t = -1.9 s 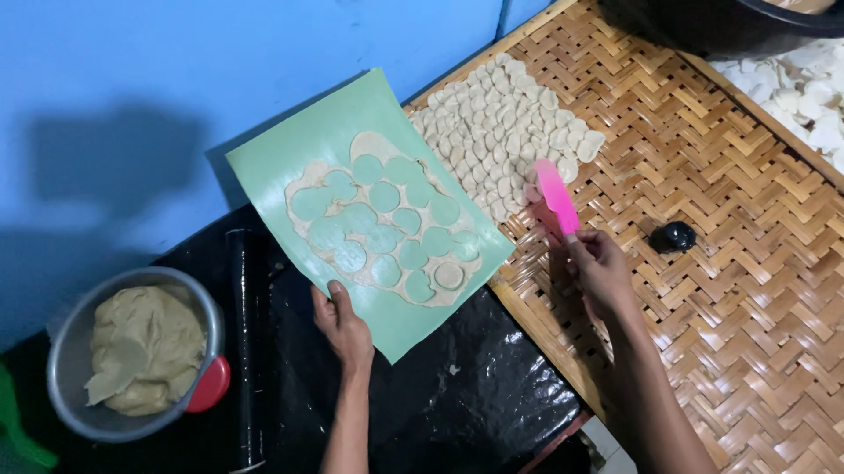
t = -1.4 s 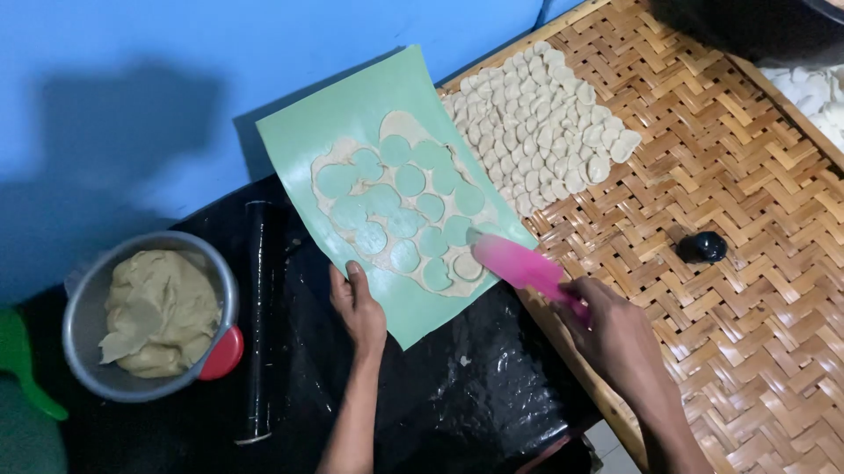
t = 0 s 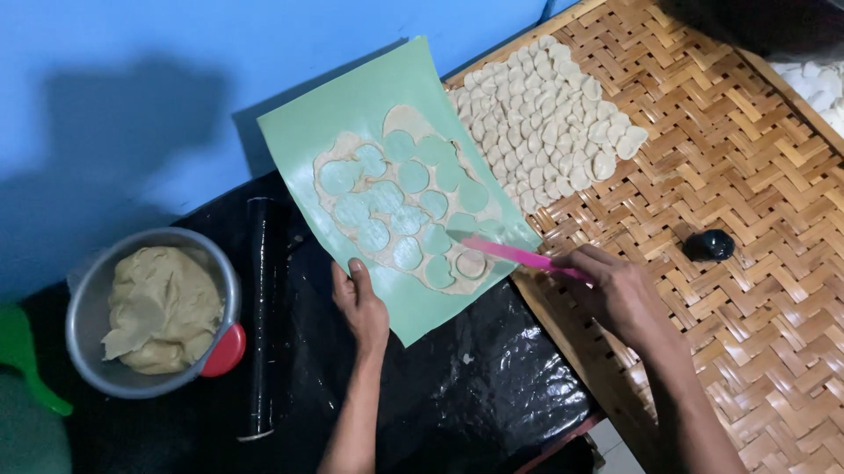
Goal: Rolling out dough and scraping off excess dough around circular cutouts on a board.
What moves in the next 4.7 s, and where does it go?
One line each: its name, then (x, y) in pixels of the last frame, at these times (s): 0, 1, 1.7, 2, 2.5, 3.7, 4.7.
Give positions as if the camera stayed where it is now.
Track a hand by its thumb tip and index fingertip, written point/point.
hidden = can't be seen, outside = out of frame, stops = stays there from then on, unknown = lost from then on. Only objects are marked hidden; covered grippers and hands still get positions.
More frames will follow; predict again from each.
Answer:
pink spatula: (521, 257) (518, 256) (525, 245) (527, 254) (526, 241) (542, 270) (527, 268)
right hand: (568, 283)/(553, 266) (565, 275)/(554, 258) (570, 268)/(559, 248) (562, 271)/(552, 251) (574, 260)/(560, 243) (569, 300)/(573, 286) (557, 294)/(563, 282)

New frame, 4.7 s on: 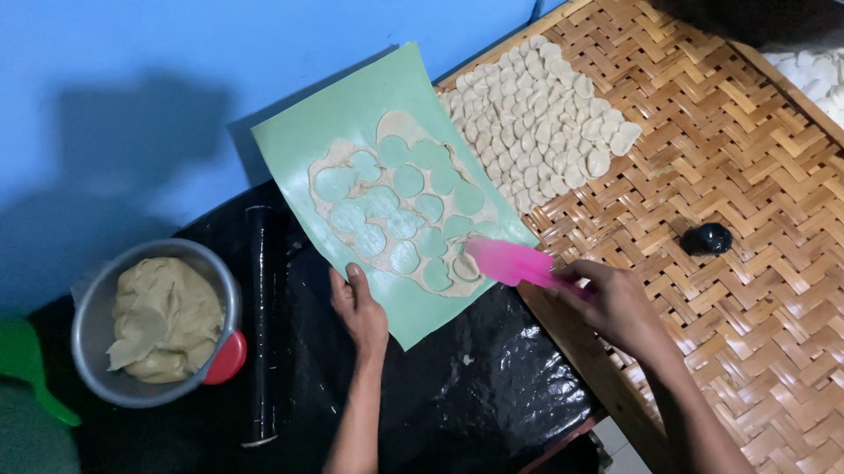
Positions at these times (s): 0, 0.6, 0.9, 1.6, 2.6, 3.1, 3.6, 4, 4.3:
green plastic sheet: (392, 195) (391, 194) (394, 195) (395, 195) (408, 326) (372, 280) (373, 281) (366, 274) (367, 272)
pink spatula: (525, 266) (593, 228) (657, 199) (669, 187) (564, 230) (491, 259) (470, 243) (425, 329) (453, 283)
thin piece of leftover dough: (401, 205) (403, 206) (405, 205) (406, 206) (408, 337) (376, 293) stops
small round dough cutout: (466, 266) (548, 193) (625, 150) (623, 152) (610, 145) stops
left hand: (353, 266)/(355, 251) (352, 265)/(355, 252) (356, 264)/(356, 249) (356, 263)/(357, 248) (328, 369)/(338, 347) (298, 337)/(297, 324) (380, 413)/(304, 379) (376, 410)/(312, 368) (376, 404)/(313, 372)
right hand: (555, 291)/(560, 279) (613, 270)/(606, 267) (658, 234)/(663, 232) (670, 232)/(685, 216) (578, 280)/(587, 264) (521, 305)/(524, 283) (498, 275)/(500, 262) (470, 356)/(460, 335) (494, 317)/(486, 295)

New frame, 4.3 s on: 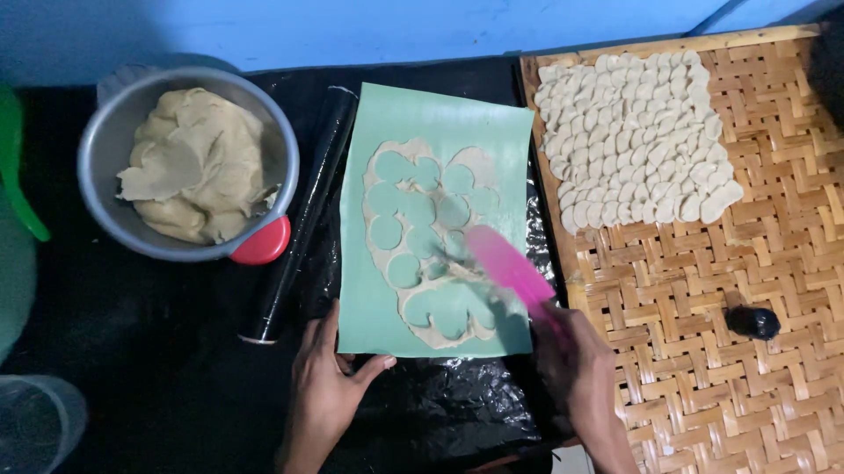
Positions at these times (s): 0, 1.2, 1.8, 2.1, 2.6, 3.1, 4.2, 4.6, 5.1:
pink spatula: (518, 276) (475, 287) (519, 210) (518, 221) (515, 233) (512, 190) (447, 171) (447, 234) (499, 217)
thin piece of leftover dough: (434, 248) (428, 238) (428, 229) (431, 230) (429, 232) (428, 228) (425, 236) (427, 261) (435, 245)
left hand: (391, 360)/(339, 299) (396, 359)/(343, 297) (389, 349)/(354, 288) (392, 351)/(351, 282) (391, 350)/(350, 285) (391, 351)/(351, 287) (392, 346)/(352, 283) stops
right hand: (546, 329)/(548, 305) (510, 326)/(502, 303) (535, 258)/(539, 243) (545, 277)/(547, 249) (538, 282)/(542, 262) (531, 237)/(537, 217) (482, 202)/(479, 181) (502, 245)/(480, 233) (538, 259)/(537, 240)

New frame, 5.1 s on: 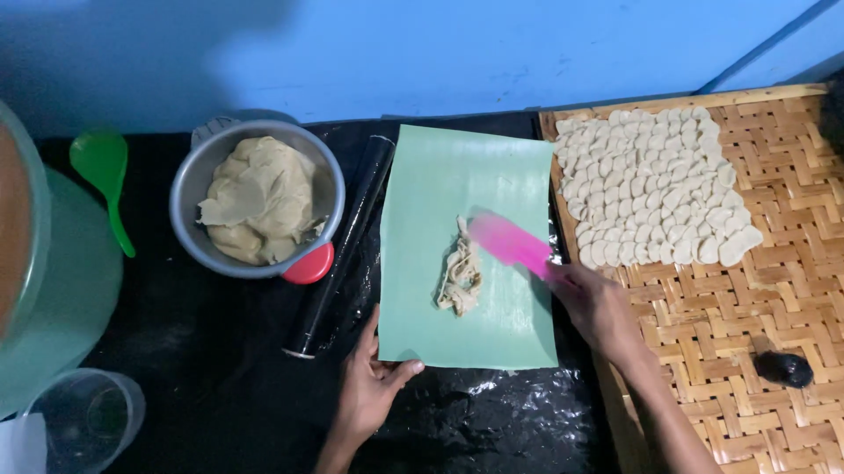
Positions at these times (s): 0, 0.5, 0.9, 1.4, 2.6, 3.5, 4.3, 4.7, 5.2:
pink spatula: (520, 249) (505, 270) (518, 303) (476, 300) (504, 307) (529, 244) (594, 218) stops
black rolling pin: (340, 245) (340, 245) (340, 245) (340, 245) (340, 245) (340, 245) (409, 278) (416, 304) (436, 315)
thin piece of leftover dough: (460, 274) (454, 280) (452, 288) (449, 288) (450, 296) (455, 302) stops
left hand: (418, 365)/(380, 304) (417, 365)/(378, 302) (419, 365)/(379, 306) (418, 365)/(380, 306) (416, 362)/(378, 307) (350, 319)/(315, 291) (384, 342)/(352, 310) (398, 330)/(381, 287) (430, 335)/(410, 278)
right hand: (557, 287)/(555, 270) (543, 313)/(536, 292) (565, 334)/(549, 308) (546, 309)/(511, 288) (562, 352)/(541, 315) (537, 290)/(551, 263) (595, 268)/(611, 257) (571, 278)/(586, 257) (496, 305)/(500, 262)

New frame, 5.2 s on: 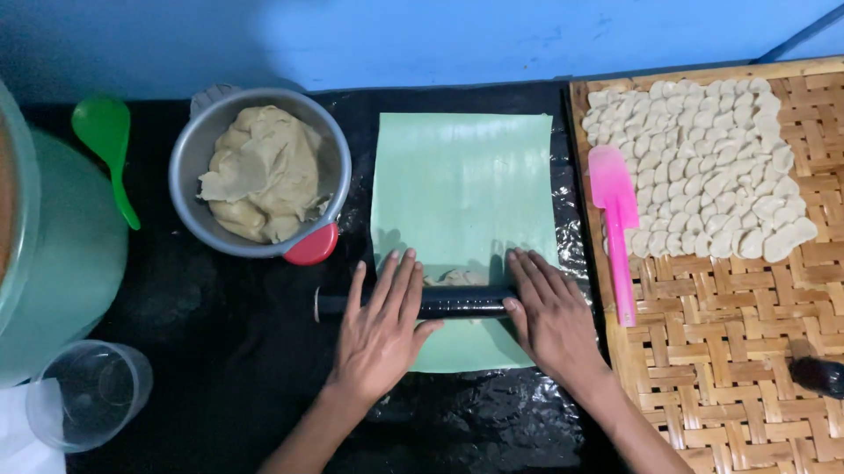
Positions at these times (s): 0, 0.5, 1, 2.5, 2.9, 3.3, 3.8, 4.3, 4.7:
black rolling pin: (446, 303) (451, 280) (451, 329) (457, 259) (454, 257) (459, 245) (456, 288) (467, 240) (469, 211)
left hand: (437, 326)/(418, 266) (442, 259)/(408, 205) (408, 359)/(418, 309) (448, 266)/(424, 226) (426, 281)/(429, 239) (429, 269)/(428, 216) (410, 322)/(421, 276) (451, 215)/(421, 165) (450, 235)/(441, 191)
right hand: (509, 299)/(515, 252) (514, 245)/(536, 196) (538, 351)/(529, 303) (514, 223)/(524, 194) (505, 249)/(512, 231) (501, 249)/(517, 203) (511, 316)/(511, 280) (497, 216)/(514, 172) (528, 143)/(545, 125)

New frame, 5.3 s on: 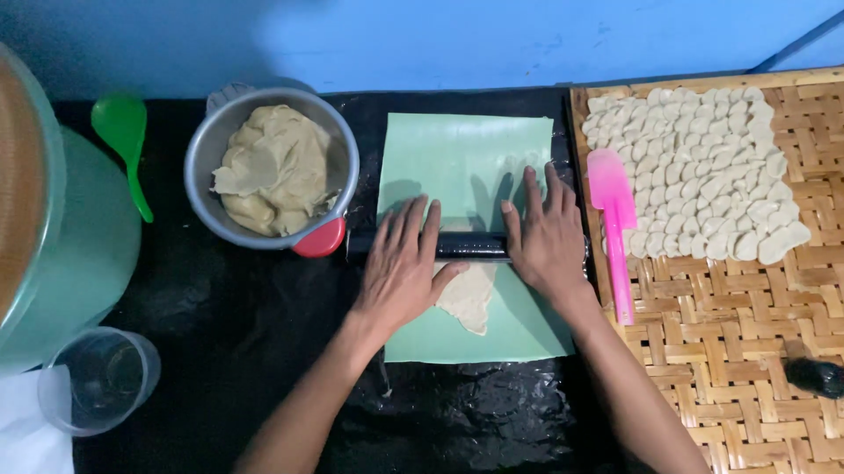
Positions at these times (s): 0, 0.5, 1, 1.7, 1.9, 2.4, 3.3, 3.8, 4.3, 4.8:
black rolling pin: (467, 246) (471, 288) (471, 275) (471, 328) (470, 340) (469, 345) (470, 250) (461, 296) (462, 249) (465, 215)
left hand: (462, 267)/(436, 212) (447, 339)/(435, 285) (450, 242)/(424, 195) (423, 354)/(431, 304) (419, 375)/(431, 332) (437, 367)/(431, 333) (448, 194)/(419, 147) (410, 329)/(423, 292) (448, 237)/(420, 189) (457, 191)/(447, 157)
right hand: (508, 205)/(534, 169) (516, 305)/(534, 259) (512, 241)/(527, 200) (526, 355)/(536, 311) (525, 380)/(531, 338) (528, 368)/(546, 331) (516, 200)/(536, 164) (501, 318)/(511, 280) (484, 235)/(500, 192) (513, 154)/(531, 129)

